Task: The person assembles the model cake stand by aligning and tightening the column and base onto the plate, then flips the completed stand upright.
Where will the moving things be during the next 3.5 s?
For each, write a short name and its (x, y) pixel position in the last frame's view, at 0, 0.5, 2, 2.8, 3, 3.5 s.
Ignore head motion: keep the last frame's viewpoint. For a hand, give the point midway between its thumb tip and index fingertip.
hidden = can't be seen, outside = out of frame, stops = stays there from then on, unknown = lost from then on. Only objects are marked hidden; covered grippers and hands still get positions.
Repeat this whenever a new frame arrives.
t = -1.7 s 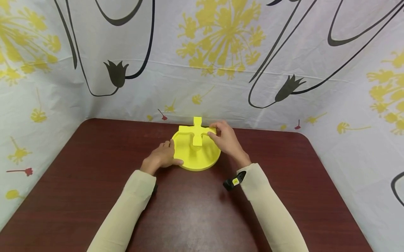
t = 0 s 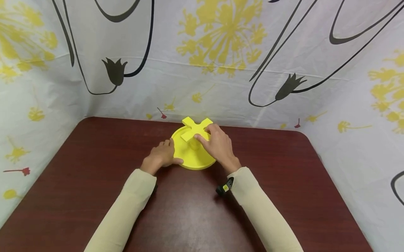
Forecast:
yellow cross-shaped base: (197, 129) (197, 129) (202, 111) (202, 103) (202, 102) hidden
yellow round plate with column: (195, 148) (195, 148) (199, 139) (202, 127) (202, 127) hidden
left hand: (181, 149) (177, 145) (181, 138) (180, 126) (180, 126) unknown
right hand: (205, 134) (219, 142) (226, 140) (230, 132) (230, 132) unknown

